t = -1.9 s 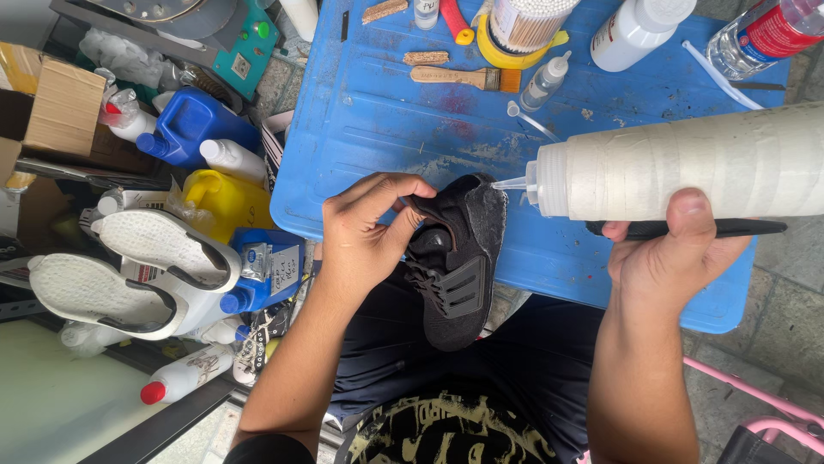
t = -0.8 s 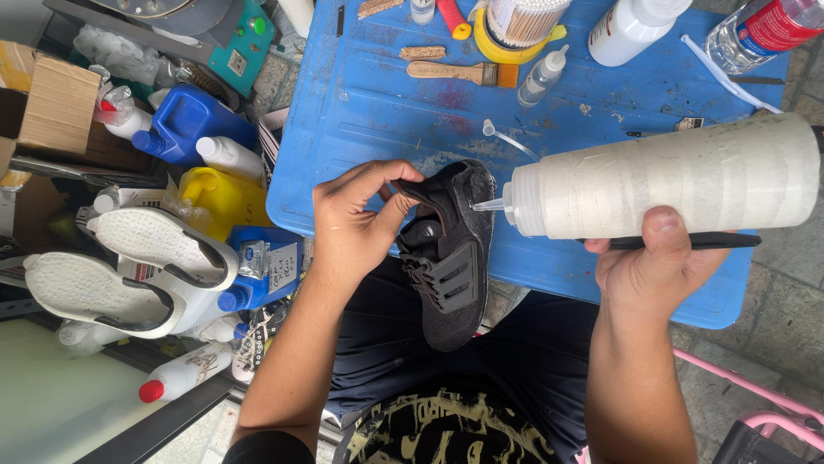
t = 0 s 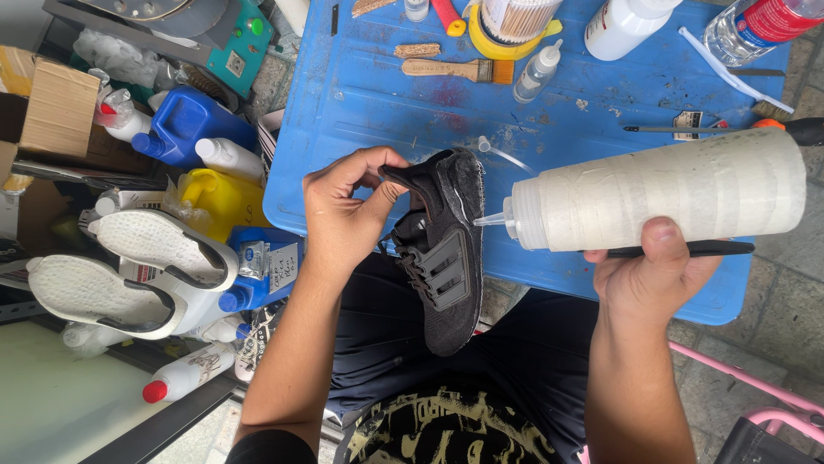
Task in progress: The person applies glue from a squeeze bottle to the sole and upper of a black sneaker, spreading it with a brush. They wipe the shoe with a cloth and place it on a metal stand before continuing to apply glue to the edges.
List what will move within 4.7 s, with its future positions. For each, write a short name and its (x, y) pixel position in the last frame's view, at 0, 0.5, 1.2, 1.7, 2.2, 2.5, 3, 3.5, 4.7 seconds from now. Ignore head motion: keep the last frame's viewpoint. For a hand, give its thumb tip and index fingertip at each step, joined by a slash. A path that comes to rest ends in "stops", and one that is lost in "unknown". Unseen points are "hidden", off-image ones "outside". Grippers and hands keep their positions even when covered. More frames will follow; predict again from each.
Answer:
black sneaker: (447, 250) (445, 246) (442, 256) (444, 260) (446, 267) (448, 267) stops
large white glue squeeze bottle: (655, 192) (645, 203) (658, 153) (671, 141) stops
long black brush: (677, 250) (660, 255) (598, 233) (578, 269) (610, 206) (614, 177) (572, 179) (568, 190) (580, 194)
left hand: (413, 178)/(400, 159) (409, 172)/(399, 154) (417, 187)/(410, 169) (420, 196)/(419, 181) (426, 209)/(426, 191) (431, 212)/(432, 192) (438, 212)/(439, 192) stops
right hand: (661, 223)/(672, 177) (657, 228)/(650, 192) (672, 167)/(617, 151) (615, 222)/(588, 229) (572, 204)/(589, 192) (577, 182)/(590, 176) (530, 181)/(553, 178) (527, 190)/(547, 184) (533, 189)/(552, 184)

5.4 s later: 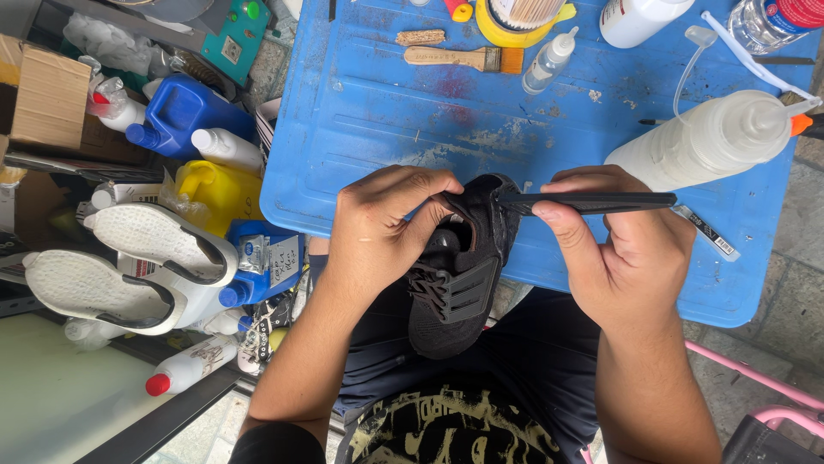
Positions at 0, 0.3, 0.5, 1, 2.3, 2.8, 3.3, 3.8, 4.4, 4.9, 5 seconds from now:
long black brush: (590, 202) (593, 215) (615, 223) (620, 231) (614, 262) (619, 221) (607, 240) (623, 257) (625, 263) (614, 258) (620, 249)
left hand: (455, 201)/(455, 180) (452, 202)/(452, 181) (452, 201)/(452, 181) (457, 200)/(457, 179) (445, 180)/(442, 155) (454, 188)/(455, 167) (455, 187)/(454, 163) (456, 185)/(457, 161) (451, 172)/(446, 147) (439, 159)/(435, 133) (444, 161)/(439, 137)
right hand: (538, 199)/(560, 191) (543, 217)/(555, 212) (558, 219)/(576, 208) (562, 221)/(582, 212) (572, 260)/(585, 247) (568, 219)/(587, 204) (555, 232)/(573, 220) (566, 248)/(586, 235) (586, 259)/(597, 246) (587, 263)/(593, 248) (599, 256)/(599, 247)

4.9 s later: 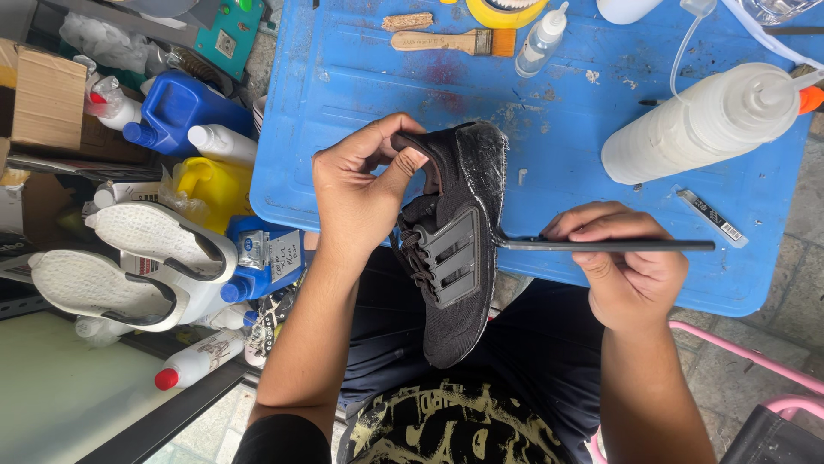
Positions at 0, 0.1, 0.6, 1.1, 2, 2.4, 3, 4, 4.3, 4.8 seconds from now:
black sneaker: (456, 241) (458, 243) (461, 236) (464, 234) (459, 221) (456, 215) (449, 204) (394, 148) (386, 150) (381, 134)
long black brush: (606, 245) (612, 235) (623, 226) (620, 235) (606, 234) (602, 241) (590, 251) (524, 272) (486, 248) (504, 237)
left hand: (424, 149)/(419, 123) (429, 151)/(423, 127) (427, 145)/(421, 118) (429, 145)/(422, 114) (424, 131)/(416, 106) (421, 126)/(409, 101) (412, 120)/(402, 96) (330, 100)/(318, 83) (310, 108)/(298, 92) (302, 121)/(276, 100)
right hand: (578, 250)/(585, 235) (591, 243)/(591, 234) (591, 226)/(599, 219) (584, 234)/(595, 222) (575, 236)/(584, 226) (571, 240)/(580, 230) (562, 263)/(565, 243) (462, 287)/(498, 238) (424, 269)/(467, 234) (450, 227)/(479, 207)

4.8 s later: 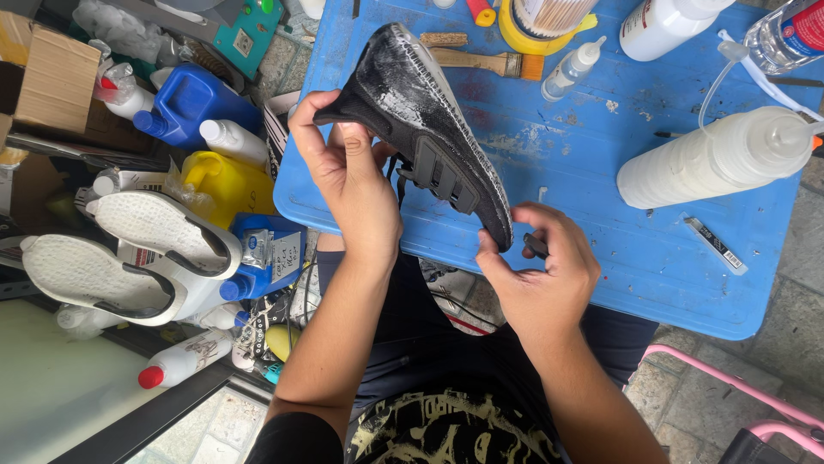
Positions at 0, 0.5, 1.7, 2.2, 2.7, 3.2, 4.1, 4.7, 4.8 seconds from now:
black sneaker: (427, 138) (455, 123) (453, 151) (450, 153) (448, 150) (445, 145) (438, 136) (425, 130) (425, 129)
large white glue squeeze bottle: (715, 157) (715, 157) (698, 162) (688, 160) (688, 158) (685, 167) (685, 184) (679, 191) (678, 191)
long black brush: (536, 245) (556, 238) (695, 226) (699, 227) (699, 223) (695, 232) (698, 244) (695, 247) (692, 248)
left hand: (355, 118)/(331, 96) (452, 144)/(309, 84) (440, 153)/(405, 153) (439, 151)/(403, 154) (436, 147)/(401, 153) (432, 141)/(397, 145) (417, 125)/(381, 133) (400, 111)/(363, 125) (397, 109)/(360, 124)
right hand: (482, 232)/(514, 214) (504, 218)/(535, 201) (730, 206)/(669, 173) (707, 203)/(682, 161) (704, 198)/(679, 160) (700, 207)/(674, 166) (699, 226)/(662, 190) (692, 227)/(661, 189) (692, 228)/(661, 189)

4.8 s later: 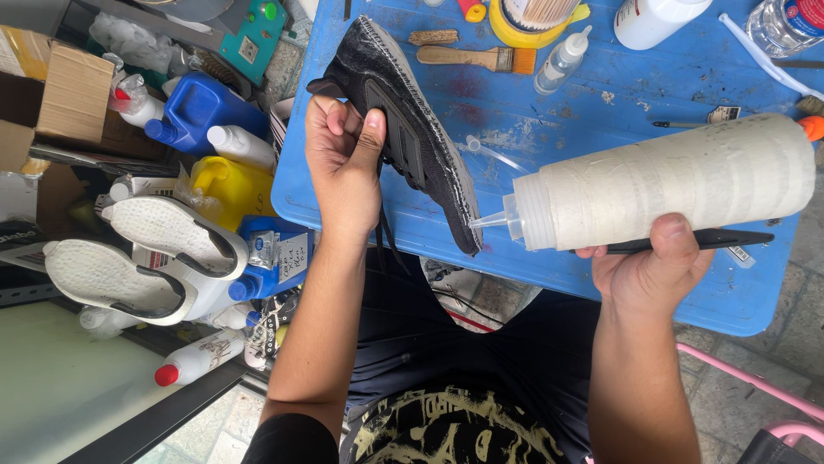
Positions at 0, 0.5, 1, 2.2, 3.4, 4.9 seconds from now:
black sneaker: (409, 131) (406, 131) (406, 128) (440, 157) (451, 173) (453, 164)
large white glue squeeze bottle: (661, 184) (661, 190) (657, 192) (699, 157) stops
long black brush: (680, 242) (679, 244) (674, 245) (613, 256) (589, 220) (596, 223)
left hand: (381, 113)/(344, 129) (374, 108)/(337, 124) (366, 103)/(332, 120) (427, 133)/(389, 136) (446, 145)/(404, 151) (447, 132)/(405, 146)
right hand: (676, 221)/(648, 183) (675, 225)/(642, 186) (675, 228)/(638, 194) (691, 216)/(617, 205) (564, 221)/(566, 208) (575, 221)/(576, 214)

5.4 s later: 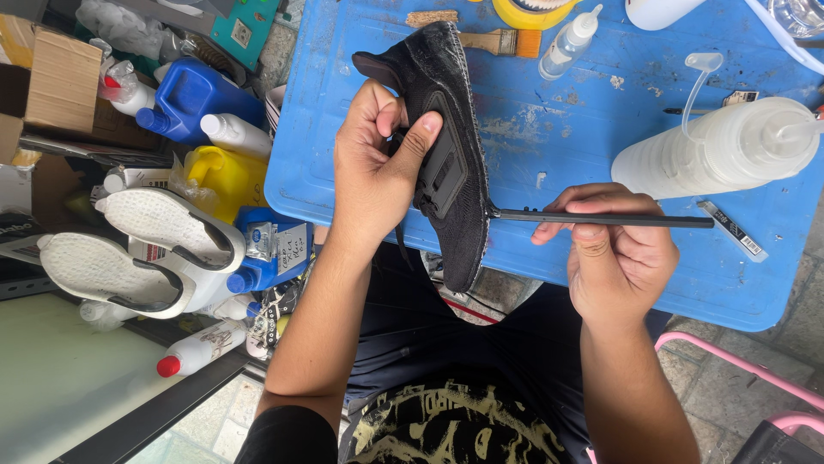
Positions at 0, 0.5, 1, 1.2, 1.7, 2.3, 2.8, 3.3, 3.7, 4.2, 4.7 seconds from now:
black sneaker: (448, 152) (444, 147) (439, 142) (436, 139) (436, 139) (432, 133) (429, 128) (430, 125) (430, 127) (426, 114) (423, 112)
long black brush: (601, 218) (598, 233) (596, 237) (594, 240) (603, 228) (592, 240) (588, 250) (585, 254) (587, 256) (570, 269) (532, 279)
left hand: (436, 115)/(397, 134) (432, 109)/(389, 131) (422, 99)/(381, 123) (419, 96)/(378, 121) (415, 90)/(375, 118) (408, 80)/(368, 111) (401, 71)/(362, 103) (396, 62)/(361, 92) (393, 56)/(359, 82) (379, 44)/(355, 70) (373, 44)/(350, 71)
right hand: (581, 222)/(581, 212) (577, 238)/(577, 222) (574, 240)/(575, 225) (572, 243)/(573, 230) (587, 230)/(590, 214) (572, 240)/(570, 226) (562, 245)/(565, 236) (561, 247)/(566, 238) (566, 250)/(572, 242) (551, 263)/(564, 245) (508, 264)/(533, 266)

